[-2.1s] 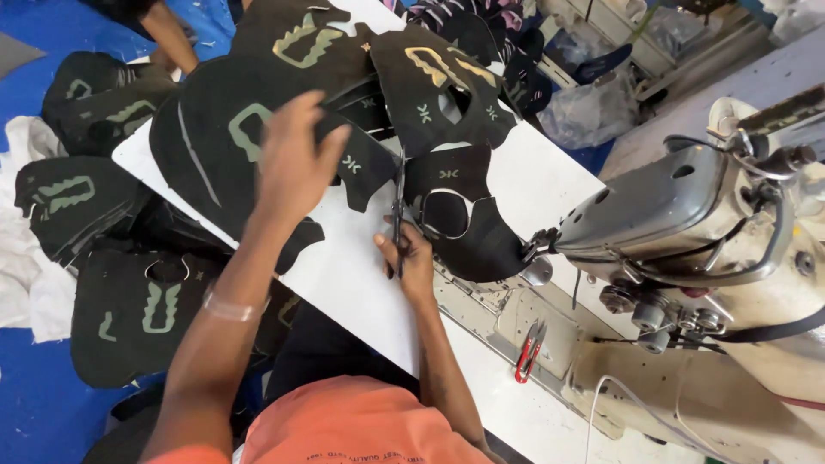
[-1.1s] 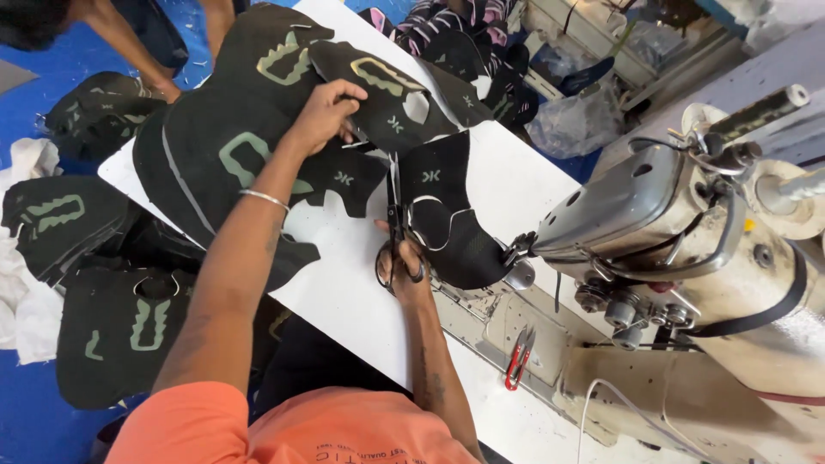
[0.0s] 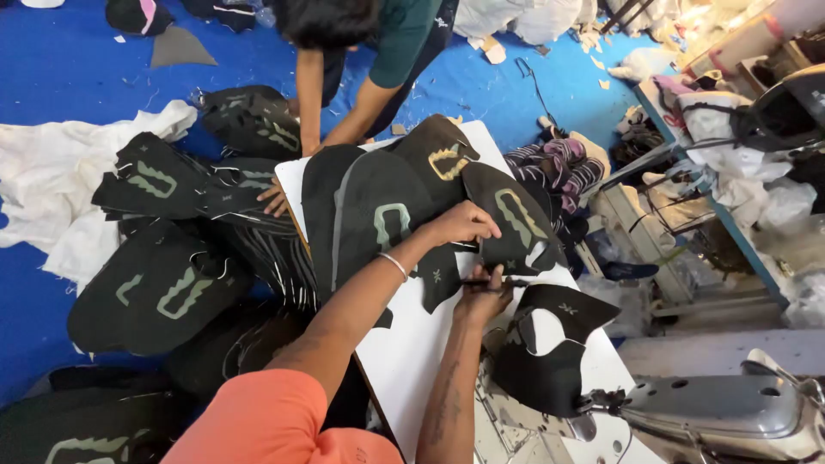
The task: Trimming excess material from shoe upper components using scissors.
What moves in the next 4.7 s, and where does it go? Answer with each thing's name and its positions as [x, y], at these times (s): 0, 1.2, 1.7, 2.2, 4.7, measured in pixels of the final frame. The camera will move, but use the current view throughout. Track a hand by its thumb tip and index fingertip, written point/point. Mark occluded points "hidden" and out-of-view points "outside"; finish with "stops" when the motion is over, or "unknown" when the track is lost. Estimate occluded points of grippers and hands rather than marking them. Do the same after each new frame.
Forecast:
black-handled scissors: [496, 284] [492, 286] [493, 285] [479, 285] [431, 421]
black shoe upper with green print: [389, 226] [389, 226] [370, 211] hidden hidden
right hand: [500, 265]/[501, 265] [499, 273]/[497, 275] [497, 274]/[496, 277] [487, 279]/[485, 285] [424, 462]/[419, 443]

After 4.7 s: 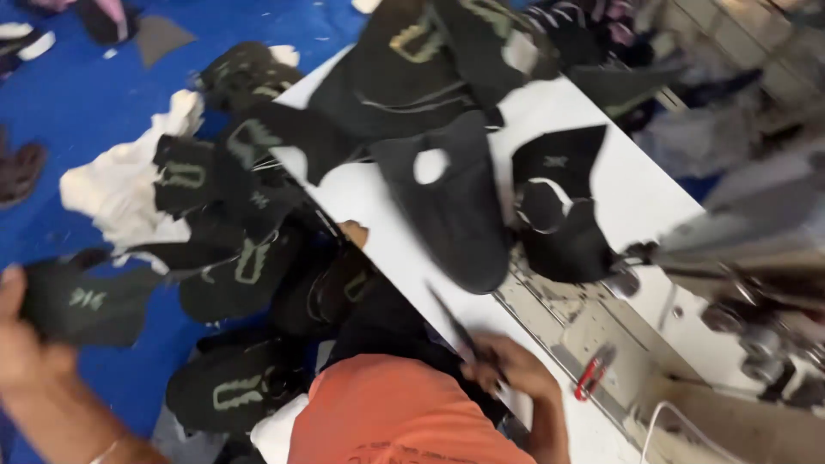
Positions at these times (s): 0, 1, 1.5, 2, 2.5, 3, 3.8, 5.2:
black-handled scissors: [467, 338] [360, 213] [465, 247] [469, 243] [461, 251] [469, 264] [442, 180] [432, 145]
black shoe upper with green print: [90, 299] [4, 279] [153, 215] [258, 170] [336, 136] stops
black shoe upper with gold print: [284, 142] [186, 172] [315, 130] [407, 100] [478, 77] stops
black shoe upper with grey lining: [449, 204] [449, 204] [449, 204] [449, 204] [449, 204] [485, 165] [479, 176] [487, 174]
left hand: [1, 252]/[1, 252] outside unknown
right hand: [468, 374]/[461, 359] [350, 236]/[352, 240] [453, 235]/[455, 252] [450, 239]/[452, 258] [444, 242]/[446, 254] [451, 269]/[454, 277] [440, 188]/[426, 202] [404, 164]/[431, 172]

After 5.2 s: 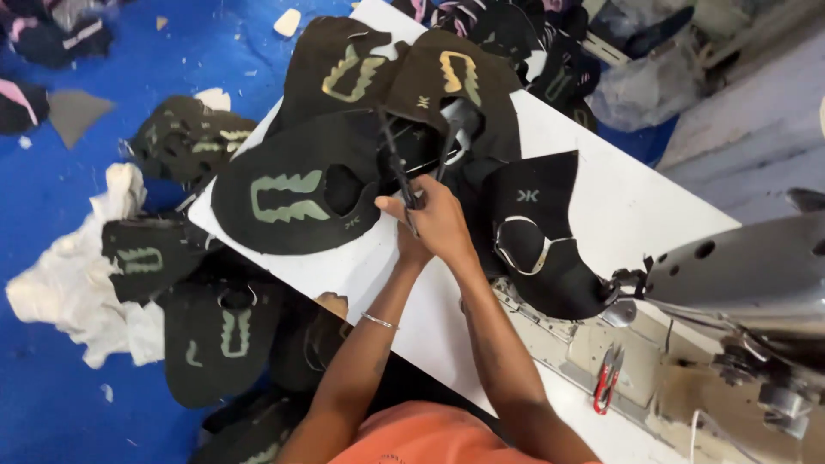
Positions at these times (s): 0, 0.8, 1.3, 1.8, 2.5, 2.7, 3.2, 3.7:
black-handled scissors: [402, 178] [414, 234] [345, 254] [359, 219] [473, 191] [470, 196] [477, 194] [475, 182]
black shoe upper with gold print: [454, 84] [454, 84] [454, 84] [454, 84] [454, 84] [454, 84] [472, 76] [485, 61]
black shoe upper with grey lining: [467, 180] [468, 180] [474, 195] [470, 180] [481, 155] [462, 151] stops
left hand: [447, 214]/[436, 197] [446, 197]/[439, 202] [444, 190]/[436, 191] [439, 216]/[446, 196] [453, 215]/[445, 201] [442, 211]/[435, 202] [422, 121]/[433, 97] [475, 68]/[452, 48]
right hand: [377, 207]/[408, 206] [404, 270]/[443, 262] [361, 290]/[352, 281] [361, 263]/[364, 252] [459, 204]/[456, 194] [464, 197]/[460, 194] [462, 190]/[464, 193] [460, 187]/[459, 190]

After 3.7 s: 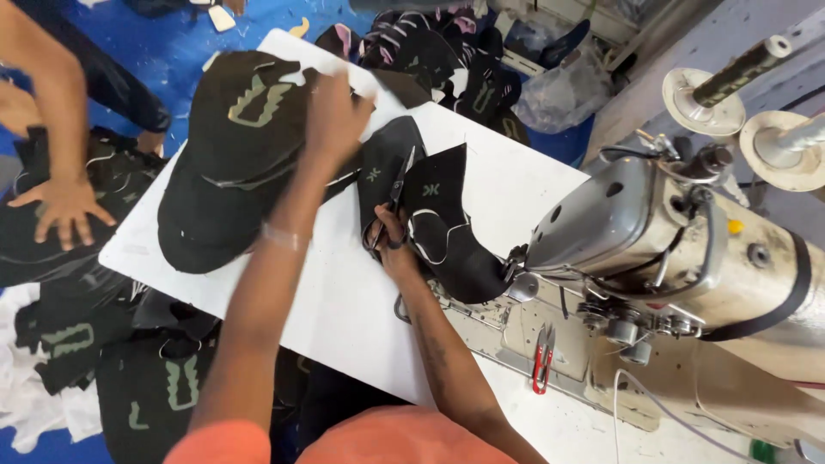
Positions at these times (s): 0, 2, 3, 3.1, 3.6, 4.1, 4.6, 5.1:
black-handled scissors: [393, 200] [439, 380] [269, 340] [265, 340] [277, 327] [269, 322] [280, 328] [276, 343]
black shoe upper with grey lining: hidden [67, 433] [75, 457] [78, 457] [73, 454] [68, 456] [83, 444] outside
black shoe upper with grey lining: hidden [279, 344] outside stops
left hand: [373, 95]/[350, 80] outside [49, 445]/[37, 440] [51, 444]/[40, 443] [35, 435]/[35, 424] [44, 425]/[34, 417] [60, 420]/[45, 406] [40, 461]/[39, 450]
right hand: [379, 206]/[380, 209] [441, 400]/[432, 390] [262, 353]/[263, 366] [257, 356]/[258, 364] [283, 357]/[268, 339] [267, 329]/[262, 339] [273, 364]/[282, 339] [294, 368]/[262, 341]

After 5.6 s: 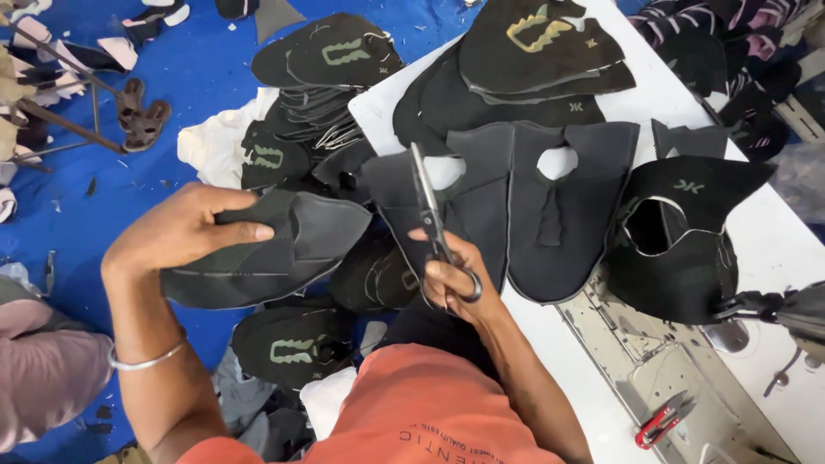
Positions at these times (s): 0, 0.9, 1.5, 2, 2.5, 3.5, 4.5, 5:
black-handled scissors: [436, 232] [522, 323] [594, 350] [539, 331] [516, 221] [505, 212] [533, 329] [528, 327]
black shoe upper with grey lining: [268, 249] [477, 289] [487, 245] hidden hidden hidden hidden hidden
black shoe upper with grey lining: [445, 206] [445, 206] [445, 206] [470, 217] [447, 244] hidden hidden hidden
left hand: [267, 231]/[253, 225] [480, 277]/[446, 251] [559, 221]/[529, 202] [478, 150]/[458, 107] [433, 234]/[420, 216] [612, 70]/[597, 51] [586, 130]/[586, 102] unknown
right hand: [430, 269]/[412, 240] [520, 394]/[493, 332] [540, 390]/[563, 328] [510, 360]/[523, 324] [516, 237]/[499, 229] [496, 232]/[486, 215] [510, 351]/[516, 336] [512, 347]/[514, 330]

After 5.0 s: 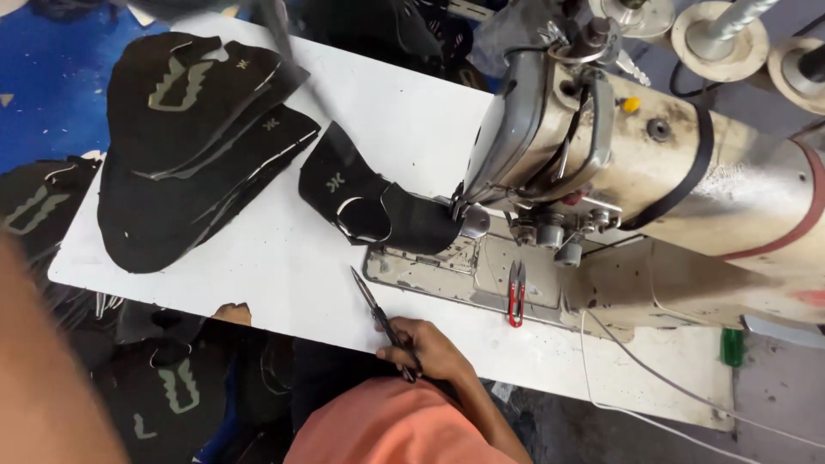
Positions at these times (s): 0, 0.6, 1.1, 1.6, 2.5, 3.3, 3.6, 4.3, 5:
black-handled scissors: [384, 325] [382, 374] [238, 379] [139, 411] [208, 385] [221, 345] [259, 346] [216, 338] [270, 303]
black shoe upper with grey lining: hidden [158, 355] [155, 359] [155, 359] [155, 359] [155, 359] [155, 359] [165, 380] [140, 375]
right hand: [380, 355]/[378, 335] [415, 402]/[384, 379] [266, 394]/[244, 408] [156, 387]/[143, 462] [224, 401]/[219, 410] [226, 375]/[226, 371] [261, 379]/[261, 370] [227, 372]/[228, 358] [262, 334]/[281, 329]

